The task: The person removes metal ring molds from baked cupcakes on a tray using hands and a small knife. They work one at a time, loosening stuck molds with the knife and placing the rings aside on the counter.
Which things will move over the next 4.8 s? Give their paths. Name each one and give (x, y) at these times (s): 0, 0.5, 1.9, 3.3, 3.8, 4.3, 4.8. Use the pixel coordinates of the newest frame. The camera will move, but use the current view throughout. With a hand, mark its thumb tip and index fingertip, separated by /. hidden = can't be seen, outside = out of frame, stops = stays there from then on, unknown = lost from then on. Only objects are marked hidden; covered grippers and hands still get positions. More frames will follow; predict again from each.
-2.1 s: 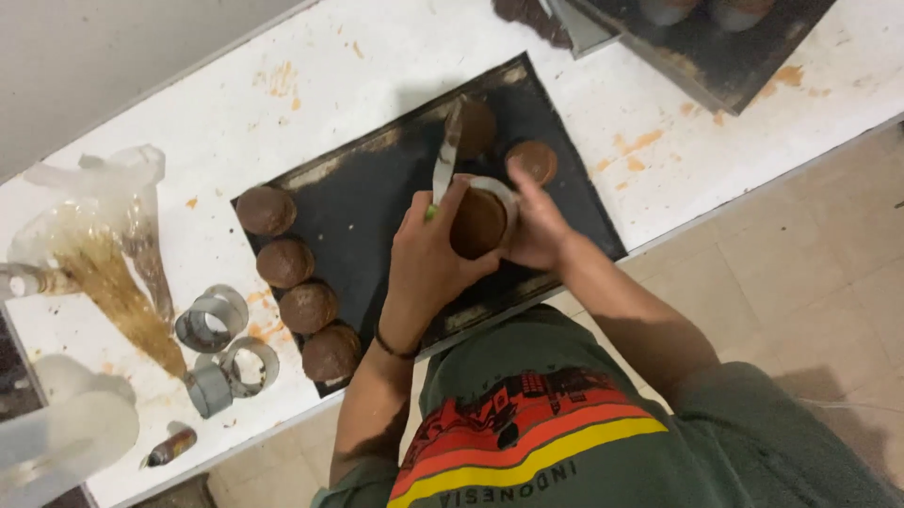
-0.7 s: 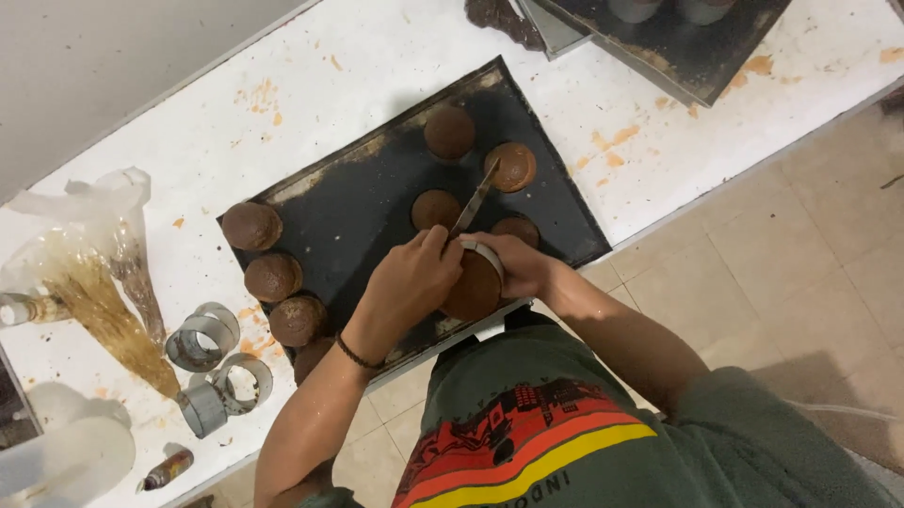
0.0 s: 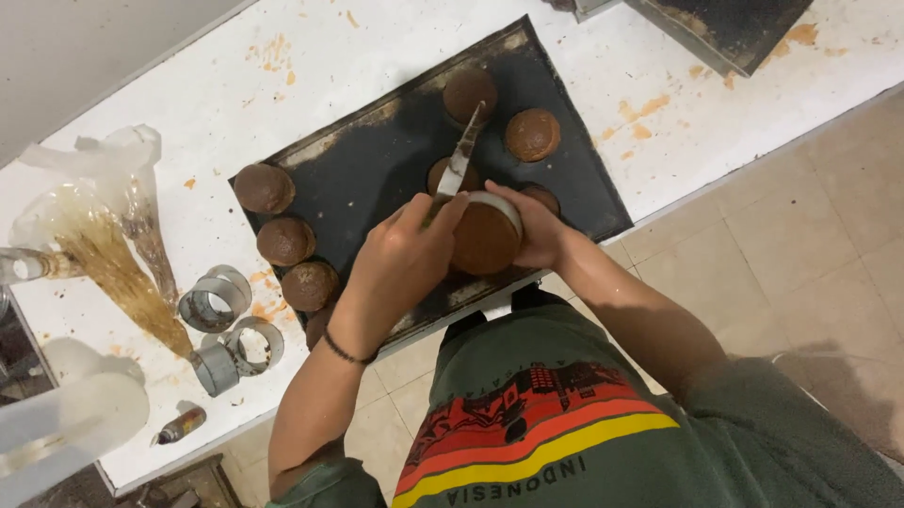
small knife with green handle: (453, 172) (422, 249) (421, 224) (404, 201) (415, 213) stops
brown cupcake: (484, 238) (493, 215) (462, 200) (452, 195) (448, 183) (449, 193) (434, 186)
metal ring mold: (489, 223) (495, 204) (472, 183) (447, 176) (458, 166) (457, 177) (442, 170)
left hand: (446, 228)/(454, 214) (406, 284)/(407, 255) (411, 254)/(403, 274) (392, 226)/(386, 213) (416, 241)/(414, 251) (408, 246)/(409, 268) (401, 253)/(403, 268)
right hand: (492, 185)/(461, 209) (514, 157)/(469, 168) (490, 196)/(462, 127) (458, 153)/(411, 155) (473, 162)/(442, 123) (474, 179)/(443, 135) (459, 171)/(429, 133)

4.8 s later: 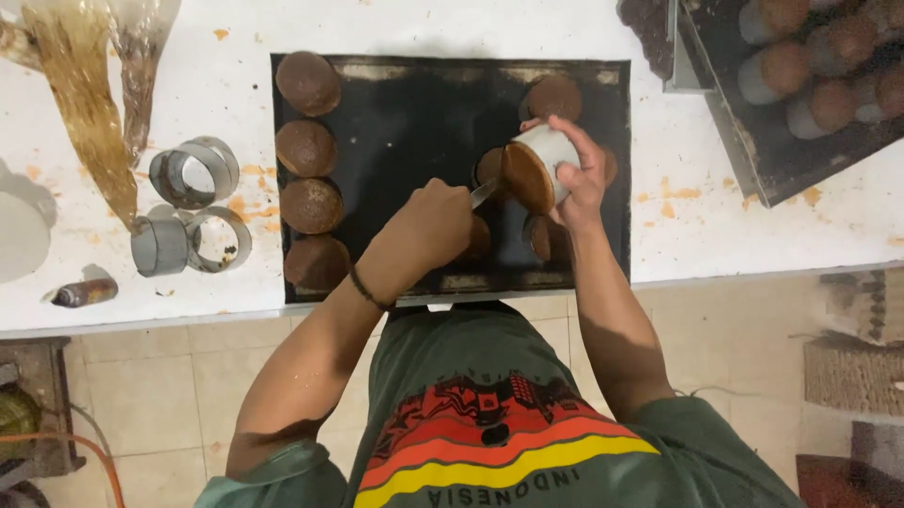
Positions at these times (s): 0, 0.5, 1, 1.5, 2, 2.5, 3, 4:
small knife with green handle: (479, 195) (481, 212) (470, 225) (507, 149) (486, 137) (449, 128) (395, 142) (223, 176)
brown cupcake: (528, 176) (527, 183) (558, 163) (525, 206) (496, 201) (471, 193) (425, 191) (368, 151)
metal ring mold: (545, 165) (540, 168) (566, 154) (528, 193) (498, 194) (468, 185) (417, 179) (257, 167)
left hand: (452, 222)/(445, 237) (459, 223)/(453, 240) (459, 234)/(447, 261) (491, 175)/(476, 182) (465, 171)/(462, 168) (432, 162)/(431, 155) (375, 168)/(378, 164) (227, 180)/(212, 167)
right hand: (565, 174)/(549, 125) (564, 156)/(547, 118) (612, 139)/(581, 113) (560, 159)/(529, 151) (520, 157)/(496, 162) (487, 140)/(462, 142) (436, 152)/(418, 150) (386, 119)/(365, 131)

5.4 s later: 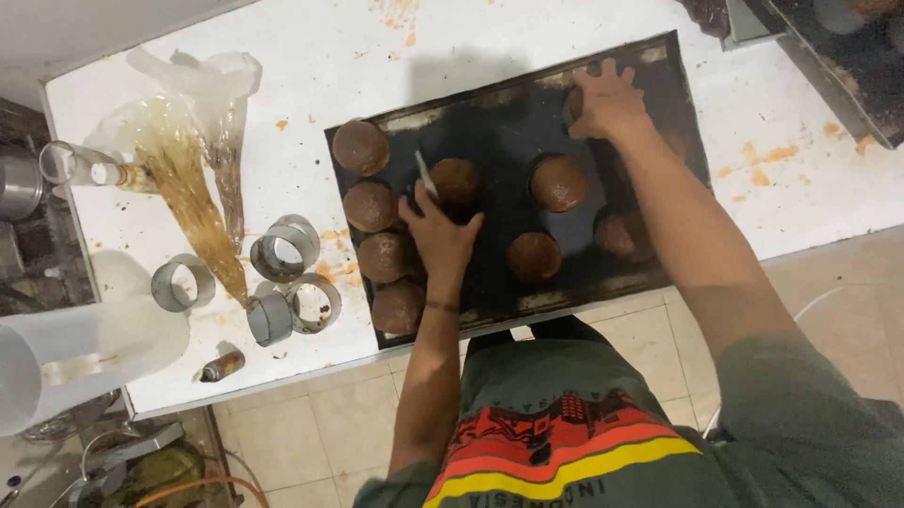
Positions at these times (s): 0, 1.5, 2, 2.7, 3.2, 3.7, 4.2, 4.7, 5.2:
small knife with green handle: (427, 176) (595, 180) (587, 187) (568, 188) (527, 183) (558, 226) (519, 282) (481, 291) (263, 299)
brown cupcake: (453, 185) (432, 132) stops
brown cupcake: (593, 102) (570, 202) (567, 208) (557, 224) (560, 221) (561, 252) (535, 272) (502, 279) (480, 209)
metal ring mold: (579, 113) (590, 184) (584, 194) (576, 209) (575, 209) (571, 228) (540, 249) (508, 254) (346, 270)
left hand: (476, 217)/(420, 185) (623, 237)/(604, 139) (614, 246)/(590, 155) (623, 262)/(566, 166) (589, 241)/(550, 168) (538, 214)/(550, 210) (507, 246)/(517, 250) (468, 252)/(479, 258) (294, 287)/(298, 291)
right hand: (575, 131)/(575, 73) (630, 136)/(565, 129) (636, 151)/(567, 143) (608, 174)/(567, 155) (610, 168)/(560, 163) (575, 180)/(546, 192) (535, 199)/(503, 213) (510, 213)/(477, 223) (492, 171)/(471, 179)

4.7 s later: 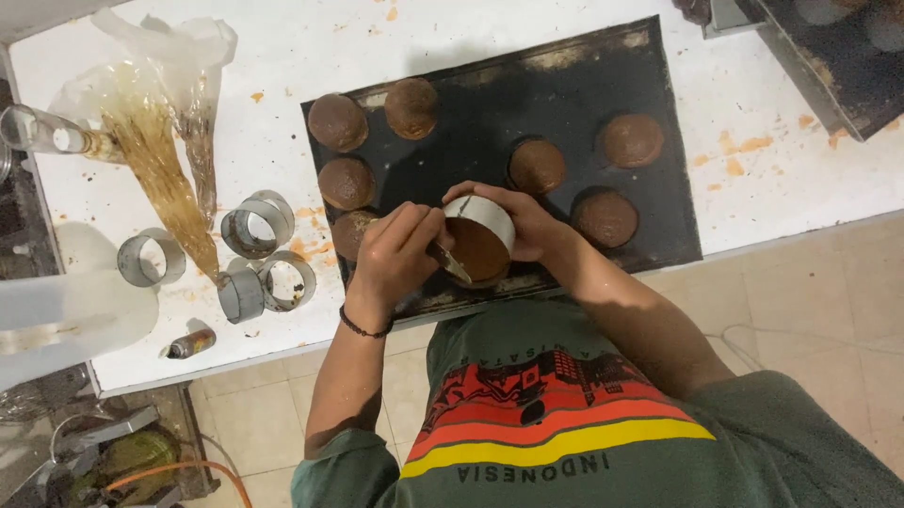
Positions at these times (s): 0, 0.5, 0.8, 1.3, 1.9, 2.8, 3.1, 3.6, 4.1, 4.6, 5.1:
small knife with green handle: (448, 260) (229, 265) (141, 327) (170, 334) (284, 297) (404, 262) (473, 202) (552, 184) (578, 186) (544, 197) (517, 213)
brown cupcake: (473, 253) (457, 184) (423, 167) (407, 170) (426, 170) stops
metal ring mold: (480, 227) (318, 240) (167, 286) (197, 282) stops
brown cupcake: (537, 165) (537, 165) (537, 165) (537, 165) (537, 165) (539, 164) (550, 139) (552, 203) (559, 212) (536, 218) (512, 229)
metal ring mold: (528, 172) (528, 172) (528, 172) (528, 172) (528, 172) (531, 172) (541, 155) (584, 190) (594, 199) (574, 208) (538, 224)
left hand: (436, 220)/(446, 226) (263, 254)/(267, 259) (154, 320)/(166, 325) (153, 295)/(169, 310) (299, 275)/(301, 283) (436, 268)/(428, 278) (504, 229)/(488, 211) (609, 223)/(568, 150) (613, 236)/(587, 162) (582, 246)/(559, 171) (545, 255)/(526, 188)
right hand: (484, 187)/(450, 195) (467, 144)/(448, 153) (401, 172)/(412, 126) (388, 191)/(388, 133) (421, 123)/(462, 69) (543, 205)/(519, 149) (533, 170)/(529, 116) (617, 168)/(566, 139) (617, 150)/(561, 153) (593, 161)/(546, 156) (574, 176)/(513, 171)

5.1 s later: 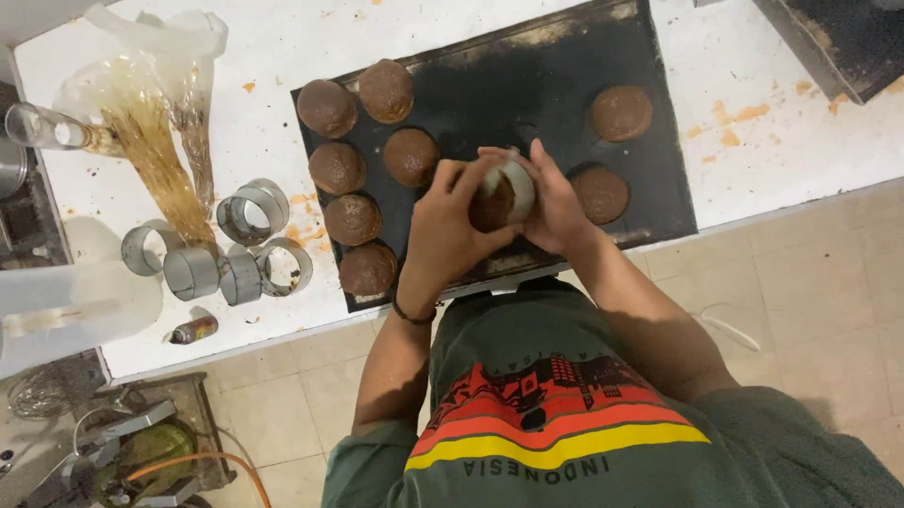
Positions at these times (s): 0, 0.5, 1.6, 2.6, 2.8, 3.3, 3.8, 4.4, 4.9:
small knife with green handle: (487, 183) (437, 188) (116, 308) (273, 251) (352, 219) (475, 202) (518, 188) (526, 169) (512, 195)
brown cupcake: (490, 205) (474, 217) (415, 202) stops
metal ring mold: (506, 192) (484, 205) (154, 266) (234, 117) stops
brown cupcake: (498, 213) (498, 213) (498, 213) (493, 214) (492, 212) (489, 217) (522, 207) (528, 193) (522, 216)
metal ring mold: hidden hidden hidden (493, 224) (491, 220) (507, 211) (534, 198) (537, 186) (529, 203)
left hand: (519, 226)/(495, 157) (447, 188)/(440, 196) (144, 302)/(155, 305) (290, 222)/(289, 224) (403, 239)/(382, 212) (528, 241)/(489, 176) (561, 226)/(533, 161) (569, 206)/(528, 146) (496, 198)/(511, 174)
right hand: (546, 146)/(488, 145) (496, 154)/(457, 173) (390, 209)/(396, 170) (484, 250)/(469, 203) (485, 244)/(477, 203) (523, 193)/(498, 174) (570, 153)/(521, 156) (570, 153)/(529, 144) (538, 158)/(506, 169)

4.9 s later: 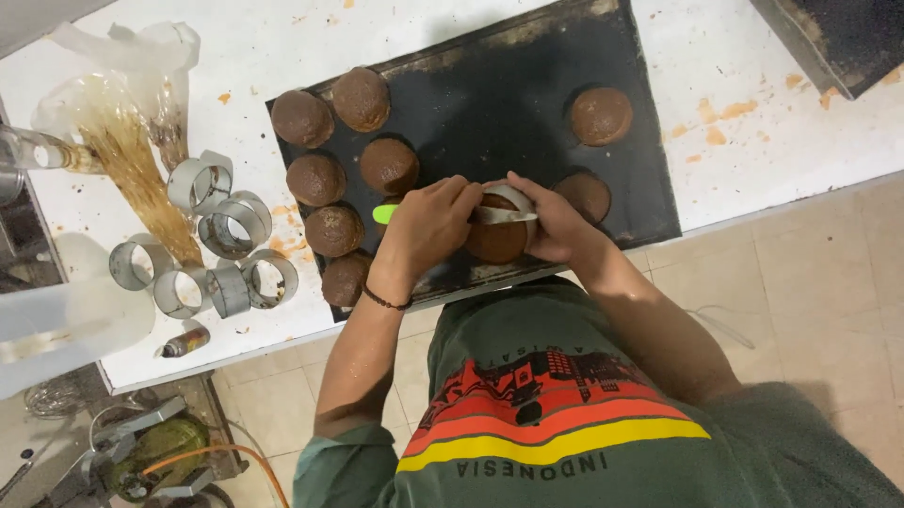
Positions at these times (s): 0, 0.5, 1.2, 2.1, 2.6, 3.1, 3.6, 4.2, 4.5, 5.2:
small knife with green handle: (483, 214) (478, 226) (479, 220) (472, 220) (457, 215) (447, 232) (377, 246) (368, 237) (371, 251) (376, 259)
brown cupcake: (496, 233) (492, 249) (475, 206) (467, 217) (457, 221) (437, 216) (398, 240) (392, 274) (391, 280) (386, 279)
metal ring mold: (506, 216) (499, 236) (498, 202) (488, 205) (480, 209) (464, 211) (424, 230) (414, 262) stops
left hand: (467, 217)/(481, 195) (476, 222)/(479, 204) (505, 243)/(497, 171) (505, 263)/(483, 160) (495, 251)/(456, 151) (472, 275)/(454, 181) (417, 265)/(389, 194) (374, 248)/(370, 244) (376, 257)/(372, 249) (370, 272)/(372, 247)
right hand: (510, 175)/(479, 186) (504, 200)/(483, 214) (516, 150)/(467, 155) (479, 232)/(494, 164) (491, 165)/(457, 165) (475, 168)/(441, 169) (448, 189)/(415, 189) (410, 212)/(397, 222) (405, 217)/(389, 230) (390, 221)/(386, 235)

